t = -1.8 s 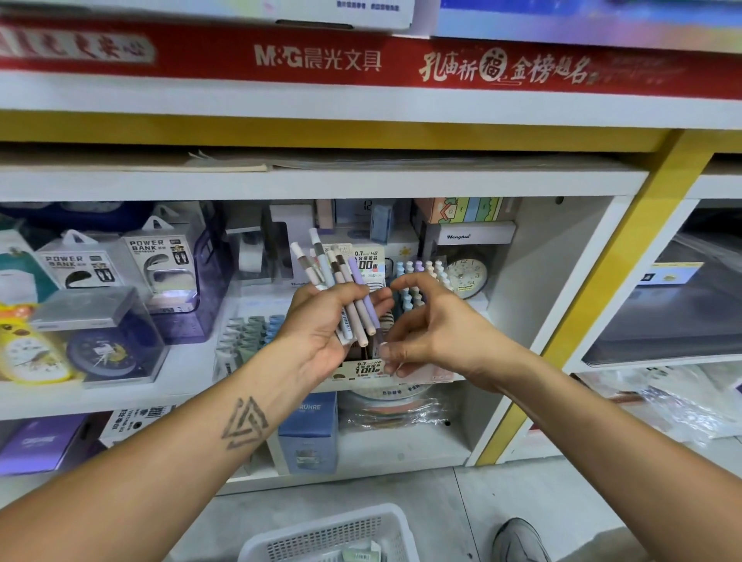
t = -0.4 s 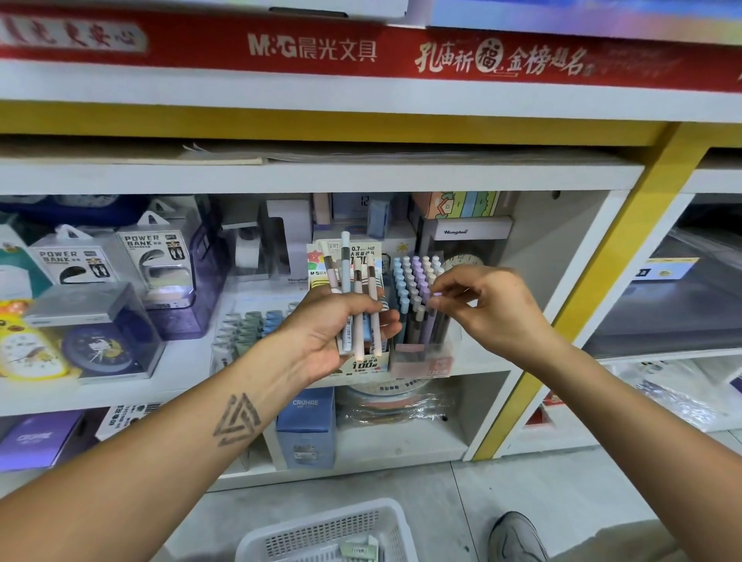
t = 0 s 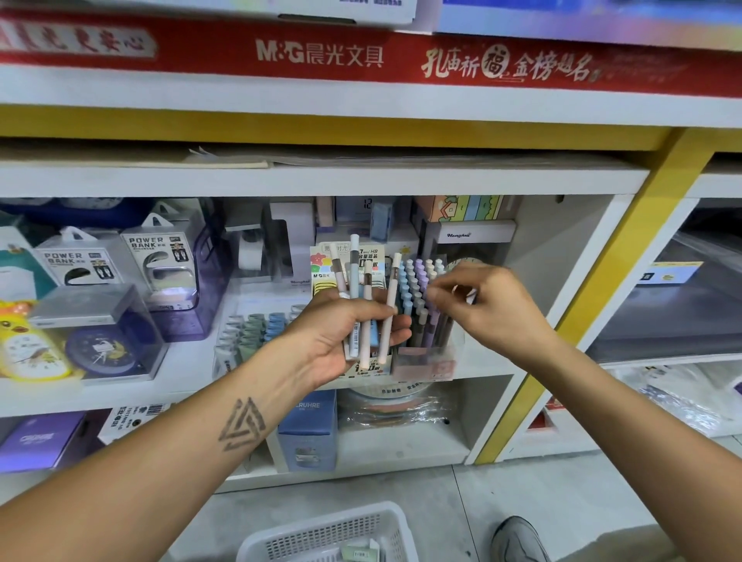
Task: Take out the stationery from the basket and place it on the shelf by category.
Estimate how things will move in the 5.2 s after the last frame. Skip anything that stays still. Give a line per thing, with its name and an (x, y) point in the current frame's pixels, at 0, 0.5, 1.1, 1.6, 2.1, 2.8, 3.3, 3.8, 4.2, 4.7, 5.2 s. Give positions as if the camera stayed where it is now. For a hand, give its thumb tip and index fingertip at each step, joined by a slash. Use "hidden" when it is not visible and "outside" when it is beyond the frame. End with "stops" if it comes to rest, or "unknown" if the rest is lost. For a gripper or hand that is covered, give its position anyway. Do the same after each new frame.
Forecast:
pale pink pen: (390, 308) (436, 302) (447, 316) (445, 324) (444, 324) hidden hidden hidden hidden hidden hidden
pale pink pen: (366, 322) (371, 326) (387, 322) (386, 322) (397, 327) (447, 308) (443, 323) (445, 325) (446, 326) hidden hidden
pale pink pen: (342, 295) (349, 296) hidden hidden hidden hidden (369, 306) hidden hidden hidden (328, 312)
grey-blue pen: (354, 290) (362, 292) (358, 298) (355, 298) (363, 303) (358, 304) (359, 303) (362, 313) (360, 312) (363, 306) (318, 304)
blue eraser: hidden hidden (378, 326) (376, 328) (384, 326) (379, 327) (389, 331) (388, 330) (387, 328) (385, 341) (374, 300)
green eraser: hidden hidden hidden (369, 287) (377, 293) (372, 295) (381, 297) (375, 301) (375, 299) (379, 297) (342, 295)
white eraser: hidden hidden (359, 347) (355, 348) (359, 352) (355, 350) (358, 356) (355, 356) (354, 355) (354, 355) (317, 347)
left hand: (396, 319)/(397, 304) (400, 321)/(401, 308) (405, 313)/(407, 314) (402, 311)/(407, 312) (412, 316)/(411, 317) (405, 317)/(404, 317) (410, 320)/(417, 321) (406, 323)/(409, 322) (405, 321)/(407, 318) (404, 327)/(408, 317) (360, 318)/(368, 308)
right hand: (427, 290)/(425, 287) (450, 247)/(451, 240) (448, 288)/(450, 283) (444, 298)/(447, 297) (441, 270)/(433, 262) (450, 283)/(456, 271) (447, 303)/(458, 303) (445, 293)/(456, 295) (449, 301)/(458, 306) (393, 300)/(395, 306) (391, 280)/(387, 273)

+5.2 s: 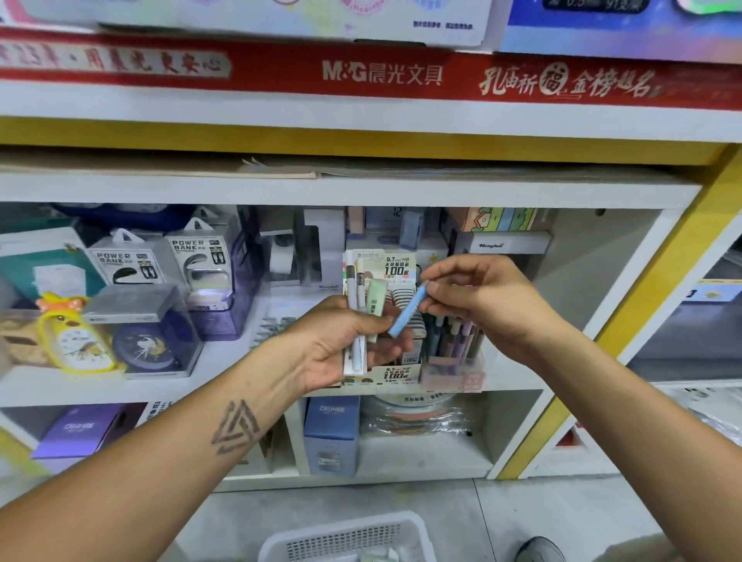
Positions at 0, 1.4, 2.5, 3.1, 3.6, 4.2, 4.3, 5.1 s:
pale pink pen: (362, 319) (207, 294) hidden hidden hidden (192, 315) (192, 315) (184, 302)
grey-blue pen: (352, 311) (198, 308) (192, 315) (188, 318) (188, 309) (172, 309) (173, 309) (169, 302)
blue eraser: (408, 309) (303, 318) hidden hidden hidden hidden hidden hidden
green eraser: (376, 302) (227, 302) (259, 295) (286, 304) (285, 312) (283, 317) (283, 317) hidden
white eraser: (350, 353) (201, 346) (194, 347) (197, 342) (214, 331) (211, 322) (212, 323) (227, 293)
left hand: (394, 326)/(400, 316) (236, 305)/(240, 306) (225, 310)/(229, 314) (217, 312)/(215, 308) (219, 311)/(231, 306) (210, 300)/(224, 299) (210, 300)/(224, 302) (200, 287)/(215, 284)
right hand: (426, 290)/(422, 283) (307, 305)/(299, 301) (269, 274)/(267, 267) (291, 291)/(283, 286) (291, 302)/(288, 303) (284, 308)/(280, 310) (283, 310)/(279, 311) (222, 297)/(225, 268)

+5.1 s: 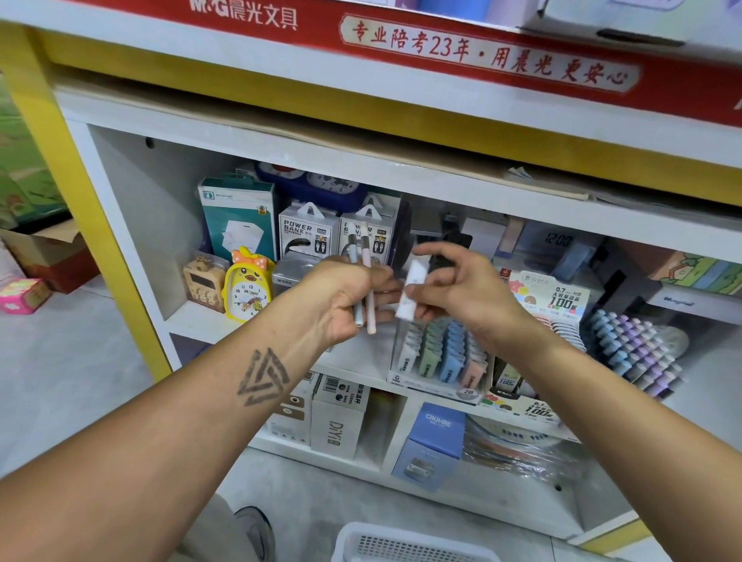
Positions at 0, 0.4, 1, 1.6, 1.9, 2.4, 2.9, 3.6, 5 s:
pale pink pen: (369, 287) (364, 297) (380, 292) (530, 345) (659, 366) (677, 407) (687, 413) (688, 413) (693, 413)
grey-blue pen: (356, 284) (355, 301) (361, 296) (500, 328) (562, 339) (603, 364) (613, 370) (610, 365) hidden
white eraser: (412, 289) (421, 308) (415, 321) hidden hidden hidden hidden hidden hidden
left hand: (389, 277)/(398, 277) (380, 277)/(388, 285) (390, 290)/(407, 291) (548, 340)/(554, 341) (607, 346)/(606, 353) (616, 349)/(633, 370) (627, 363)/(635, 372) (623, 359)/(631, 363) (655, 418)/(680, 372)
right hand: (409, 292)/(412, 264) (421, 295)/(419, 289) (414, 309)/(408, 309) (561, 288)/(551, 281) (701, 315)/(702, 311) (692, 382)/(684, 375) (697, 398)/(689, 388) (705, 398)/(701, 398) (718, 383)/(732, 378)

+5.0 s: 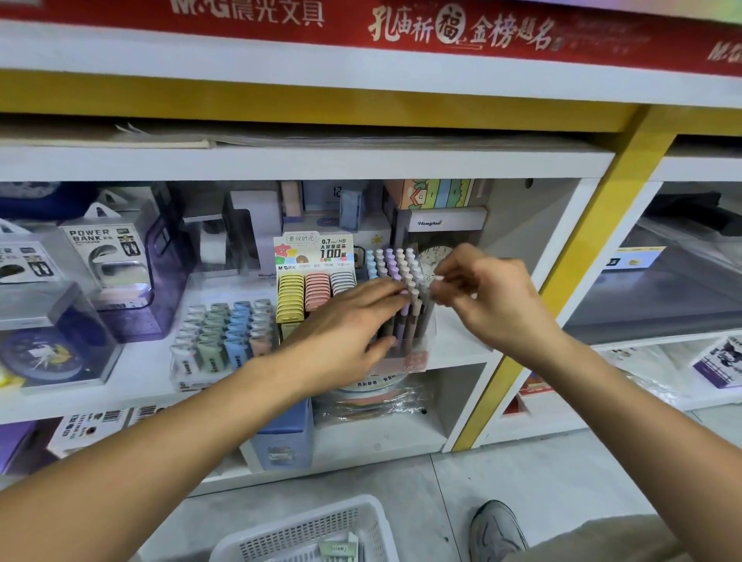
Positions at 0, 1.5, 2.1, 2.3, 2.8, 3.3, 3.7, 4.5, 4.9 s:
green eraser: hidden outside hidden hidden hidden hidden hidden (331, 427) (328, 335)
grey-blue pen: hidden hidden hidden outside outside outside outside (338, 382) (311, 306)
bunch of pastel erasers: hidden outside outside outside outside outside (302, 557) (296, 388) (271, 311)
left hand: (397, 334)/(411, 287) outside outside outside outside outside outside (333, 409)/(324, 416) (312, 327)/(312, 334)
right hand: (435, 287)/(440, 279) outside/(354, 561) outside outside outside outside outside (345, 400)/(350, 385) (333, 335)/(333, 307)

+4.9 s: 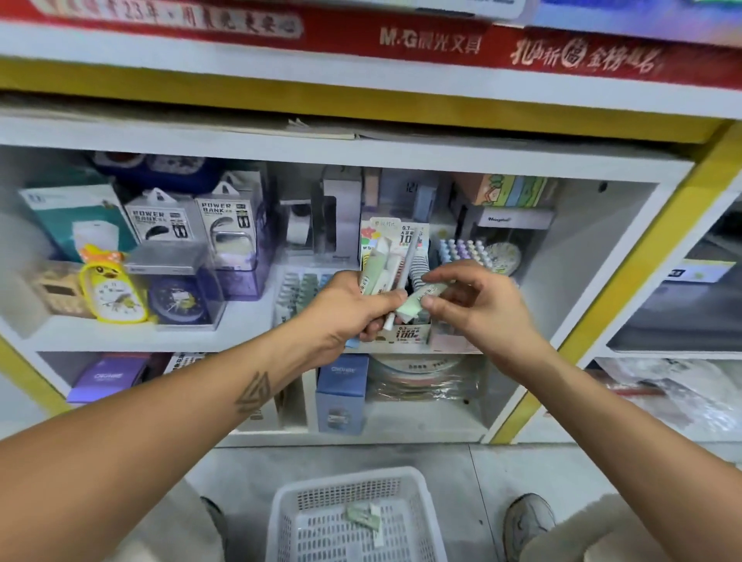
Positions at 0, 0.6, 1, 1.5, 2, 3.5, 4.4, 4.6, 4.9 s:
green eraser: (420, 300) (361, 258) (322, 251) (307, 271) (309, 276) hidden hidden hidden hidden
grey-blue pen: (401, 278) (317, 247) (282, 240) (277, 251) (287, 253) (392, 217) (475, 272) (459, 295) (458, 302)
white eraser: hidden hidden hidden hidden hidden (345, 238) (438, 264) (431, 260) (427, 265)
bunch of pastel erasers: (376, 276) (291, 235) (252, 233) (250, 239) (259, 242) (318, 241) (416, 265) (409, 263) (404, 267)
left hand: (403, 294)/(401, 300) (319, 251)/(311, 255) (282, 253)/(274, 257) (279, 256)/(274, 261) (289, 262)/(281, 266) (353, 263)/(352, 262) (449, 287)/(441, 284) (440, 285)/(435, 283) (436, 288)/(429, 285)
right hand: (422, 302)/(423, 279) (361, 268)/(360, 260) (333, 236)/(324, 232) (314, 257)/(309, 254) (314, 267)/(308, 264) (402, 220)/(398, 221) (485, 259)/(489, 248) (463, 289)/(462, 279) (465, 286)/(464, 281)

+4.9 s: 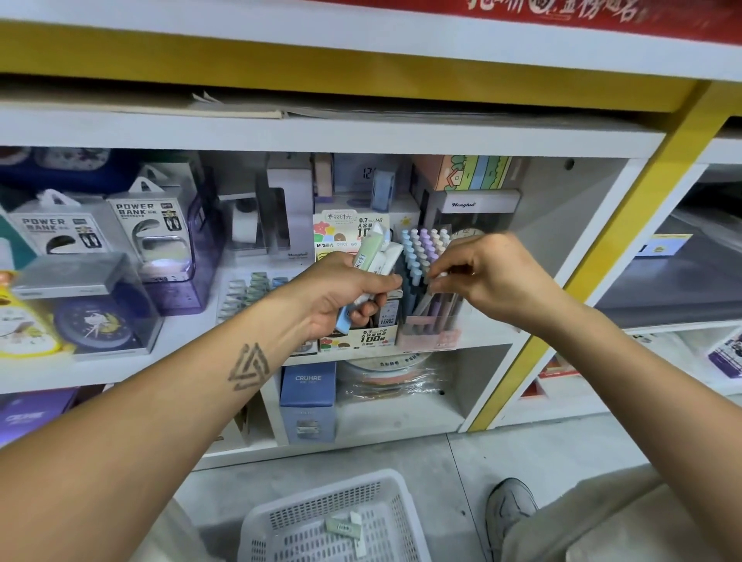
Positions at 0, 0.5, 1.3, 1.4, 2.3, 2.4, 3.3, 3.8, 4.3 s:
white eraser: (388, 262) (382, 264) (329, 259) (314, 259) (285, 253) hidden hidden hidden hidden
white eraser: (377, 265) (371, 266) (287, 243) (269, 241) (212, 217) (218, 216) (225, 244) (242, 232) (254, 240)
bunch of pastel erasers: (362, 267) (356, 270) (272, 259) (256, 259) (198, 237) (204, 236) (201, 258) (188, 252) (174, 248)
left hand: (400, 287)/(393, 283) (393, 291)/(385, 288) (312, 268)/(316, 269) (296, 267)/(298, 266) (232, 232)/(246, 247) (239, 236)/(251, 250) (245, 245)/(259, 264) (221, 242)/(239, 252) (215, 240)/(212, 251)
right hand: (432, 284)/(429, 277) (423, 291)/(415, 280) (352, 241)/(347, 240) (331, 238)/(329, 245) (298, 253)/(284, 255) (293, 260)/(284, 263) (251, 228)/(246, 219) (261, 222)/(263, 219) (271, 223)/(260, 216)

